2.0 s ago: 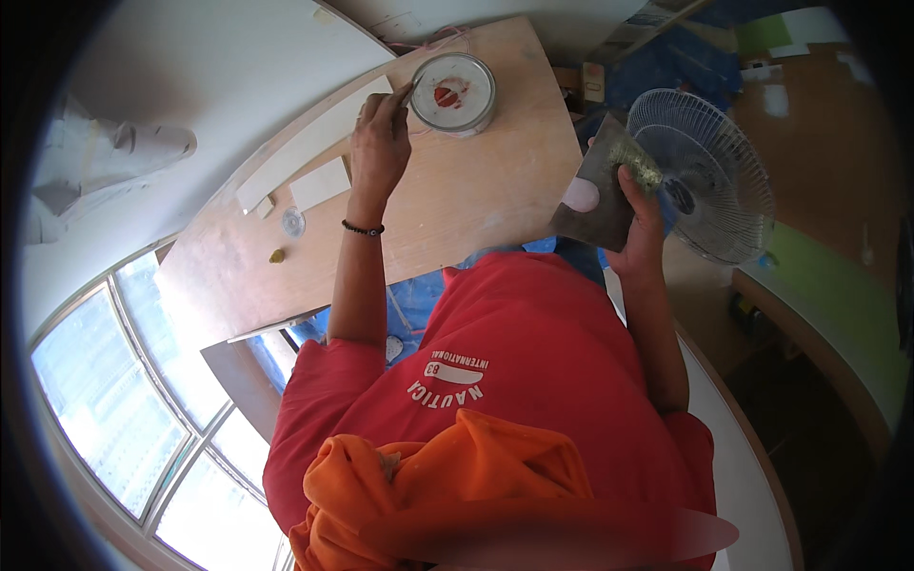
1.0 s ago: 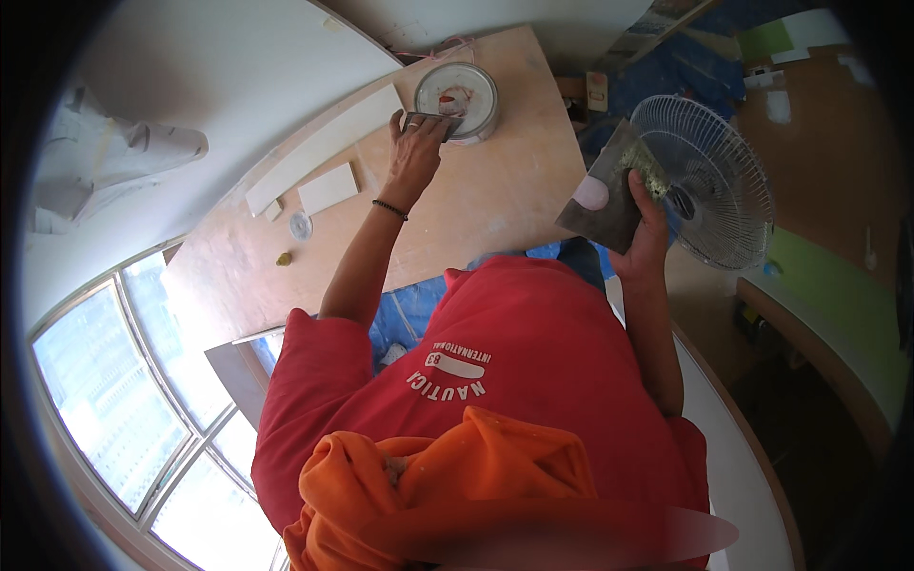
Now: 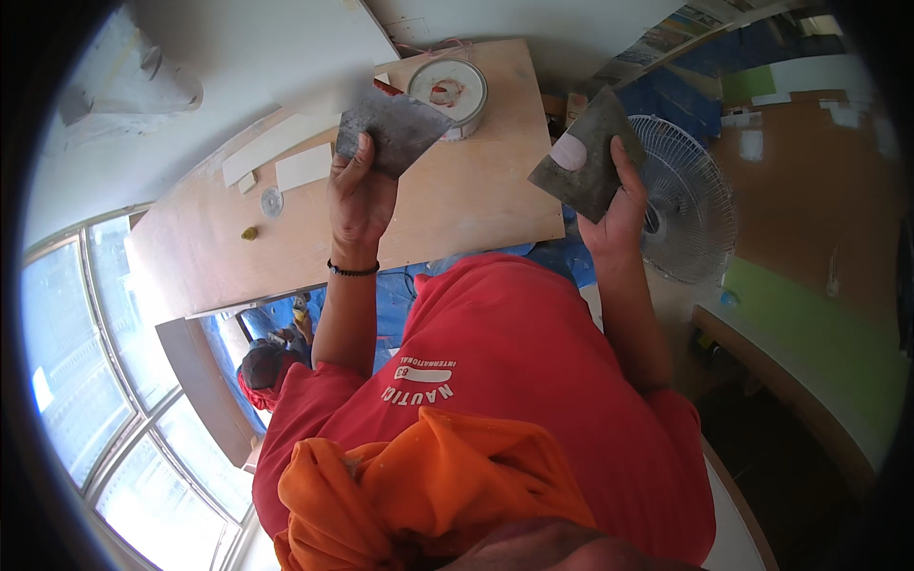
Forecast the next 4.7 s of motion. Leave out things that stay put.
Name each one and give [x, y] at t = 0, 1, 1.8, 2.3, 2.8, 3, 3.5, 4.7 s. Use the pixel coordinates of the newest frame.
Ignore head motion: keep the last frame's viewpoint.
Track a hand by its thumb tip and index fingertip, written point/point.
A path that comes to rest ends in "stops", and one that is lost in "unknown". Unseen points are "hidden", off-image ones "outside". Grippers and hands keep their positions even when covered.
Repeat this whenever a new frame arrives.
dark metal putty scraper blade: [391, 128] [390, 469] [291, 499] [345, 543] [309, 529] [299, 531] [280, 532] [214, 499]
metal scraper plate with pink putty: [588, 157] [480, 256] [290, 382] [239, 451] [299, 514] [298, 521] [277, 524] [216, 496]
left hand: [358, 138]/[374, 109] [392, 481]/[376, 469] [295, 512]/[290, 507] [346, 550]/[348, 548] [315, 534]/[313, 531] [305, 533]/[301, 530] [311, 505]/[316, 494] [264, 502]/[271, 498]
right hand: [619, 143]/[602, 125] [468, 238]/[455, 237] [272, 378]/[277, 372] [230, 451]/[235, 450] [292, 516]/[297, 512] [292, 524]/[296, 519] [272, 527]/[277, 524] [212, 496]/[213, 495]

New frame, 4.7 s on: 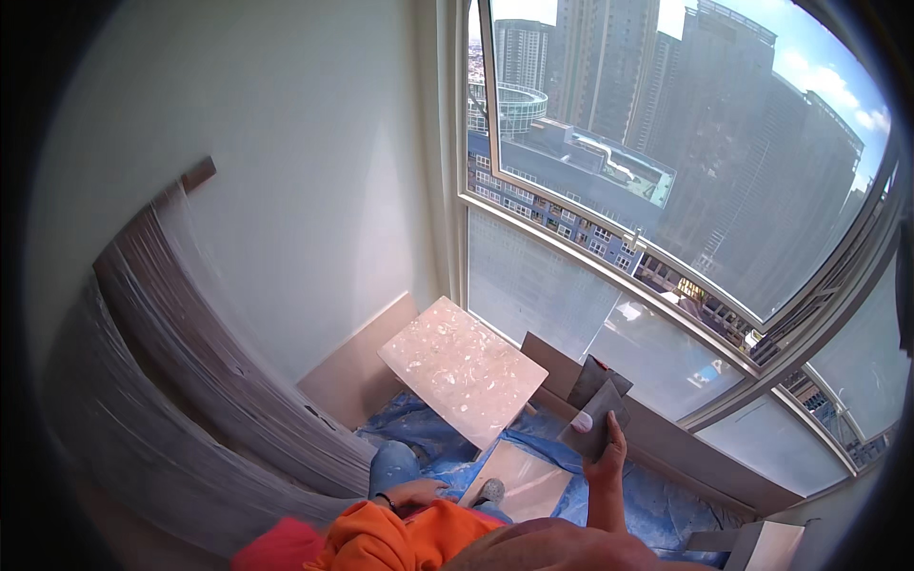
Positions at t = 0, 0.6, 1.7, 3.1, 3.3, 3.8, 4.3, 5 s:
dark metal putty scraper blade: [594, 381] [556, 242] [534, 76] [413, 12] [414, 8] [418, 3] [482, 8] [513, 17]
metal scraper plate with pink putty: [596, 421] [567, 278] [546, 94] [498, 55] [497, 54] [495, 50] [522, 24] [523, 22]
left hand: [456, 494]/[443, 484] [411, 202]/[415, 198] [523, 75]/[532, 88] [404, 6]/[405, 11] [404, 2]/[406, 8] outside/[412, 4] [476, 16]/[490, 4] [498, 20]/[510, 11]
right hand: [612, 417]/[604, 408] [577, 263]/[564, 261] [556, 83]/[539, 93] [518, 48]/[502, 56] [516, 45]/[502, 55] [517, 42]/[505, 50] [542, 21]/[528, 26] [532, 15]/[536, 30]

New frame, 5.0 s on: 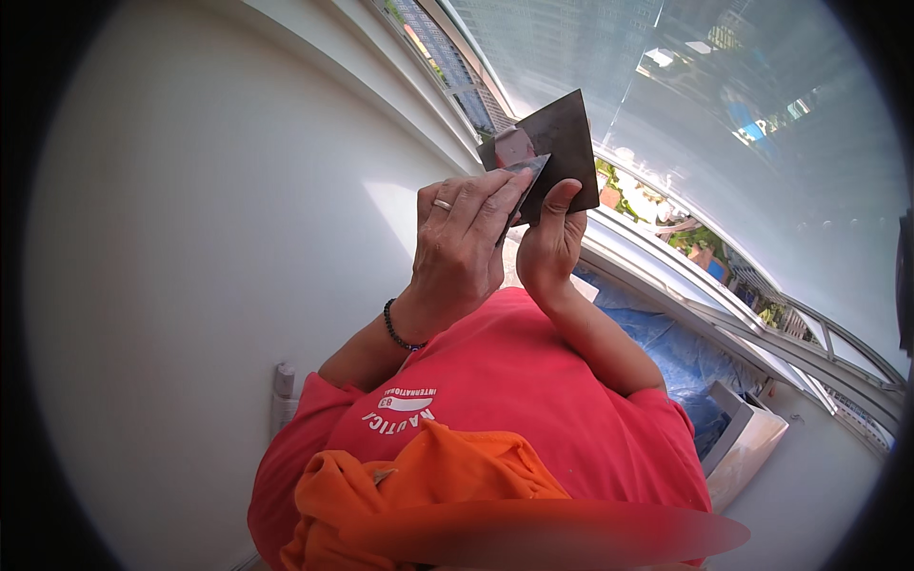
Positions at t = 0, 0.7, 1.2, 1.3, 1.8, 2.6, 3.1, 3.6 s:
dark metal putty scraper blade: [524, 178] [470, 179] [461, 179] [480, 166] [367, 137] [444, 202] [465, 161] [542, 162]
metal scraper plate with pink putty: [546, 154] [511, 172] [517, 178] [523, 161] [564, 133] [519, 183] [567, 168] [584, 140]
left hand: [496, 203]/[514, 162] [443, 221]/[497, 216] [445, 223]/[492, 214] [450, 215]/[492, 204] [357, 149]/[366, 127] [403, 269]/[403, 220] [447, 194]/[476, 172] [508, 175]/[537, 134]
right hand: [569, 185]/[569, 132] [535, 129]/[504, 153] [550, 131]/[514, 146] [559, 132]/[518, 134] [631, 136]/[587, 110] [585, 167]/[534, 154] [629, 156]/[585, 135] [608, 198]/[624, 135]

